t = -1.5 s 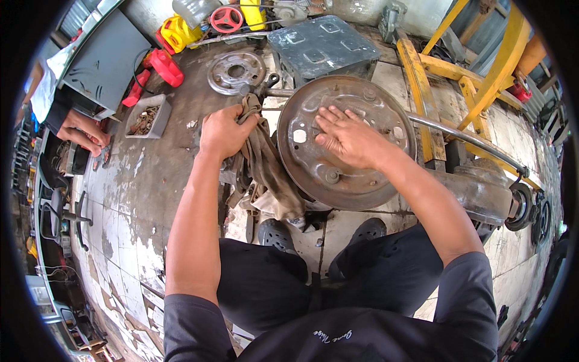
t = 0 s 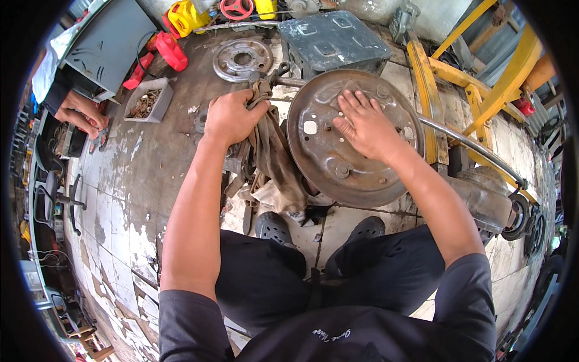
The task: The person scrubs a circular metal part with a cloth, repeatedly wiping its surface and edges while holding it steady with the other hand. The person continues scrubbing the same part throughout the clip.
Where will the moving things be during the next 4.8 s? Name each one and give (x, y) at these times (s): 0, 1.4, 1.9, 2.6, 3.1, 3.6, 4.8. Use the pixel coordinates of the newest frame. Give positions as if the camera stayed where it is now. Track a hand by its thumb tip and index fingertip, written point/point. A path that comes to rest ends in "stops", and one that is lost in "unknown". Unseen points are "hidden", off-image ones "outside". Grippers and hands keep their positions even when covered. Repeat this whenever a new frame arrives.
piece of brown sandpaper: (353, 98) hidden (349, 103) (335, 112) (307, 98) (318, 93) hidden
right hand: (332, 125)/(337, 99) (336, 122)/(342, 94) (342, 127)/(342, 103) (337, 127)/(325, 113) (321, 125)/(313, 104) (318, 129)/(318, 100) unknown

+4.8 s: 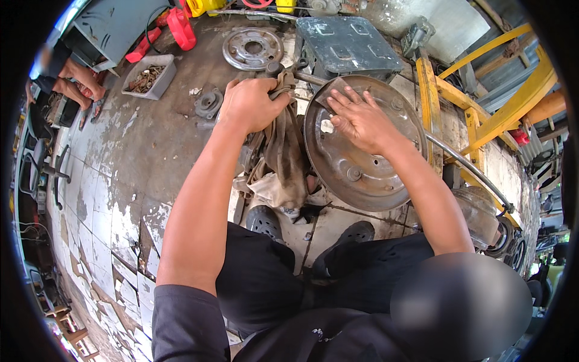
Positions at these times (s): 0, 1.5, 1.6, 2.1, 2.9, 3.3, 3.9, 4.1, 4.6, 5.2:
piece of brown sandpaper: hidden (338, 88) (331, 98) (321, 102) (329, 103) (336, 99) (357, 116) (368, 100) (357, 125) (353, 125)

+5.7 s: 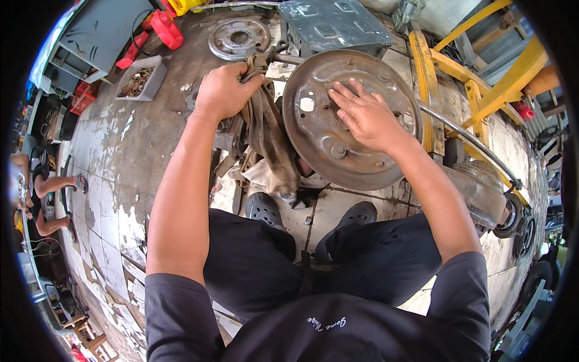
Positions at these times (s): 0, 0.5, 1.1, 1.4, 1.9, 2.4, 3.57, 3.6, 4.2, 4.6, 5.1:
piece of brown sandpaper: (345, 94) (352, 108) (346, 104) (342, 102) (351, 91) (361, 81) (338, 101) (337, 102) (344, 89) (350, 111) (350, 118)
right hand: (341, 115)/(334, 94) (346, 130)/(339, 106) unknown

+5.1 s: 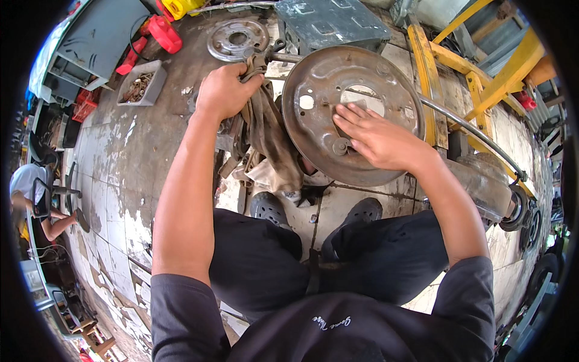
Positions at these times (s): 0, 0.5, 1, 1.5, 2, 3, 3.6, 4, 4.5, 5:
dirty brown rag: (269, 129) (267, 127) (266, 127) (265, 125) (265, 125) hidden (265, 127) (268, 126) (305, 138) (302, 135)
piece of brown sandpaper: (351, 114) (354, 114) (354, 116) (359, 117) (363, 115) (362, 117) (360, 116) (358, 112) (387, 84) (396, 81)
right hand: (355, 140)/(337, 118) (359, 148)/(339, 125) (357, 159)/(346, 125) (342, 181)/(351, 126) (341, 174)/(355, 122) (341, 183)/(354, 128) (348, 183)/(355, 132) (362, 137)/(354, 127) (404, 92)/(399, 84) (415, 88)/(410, 79)

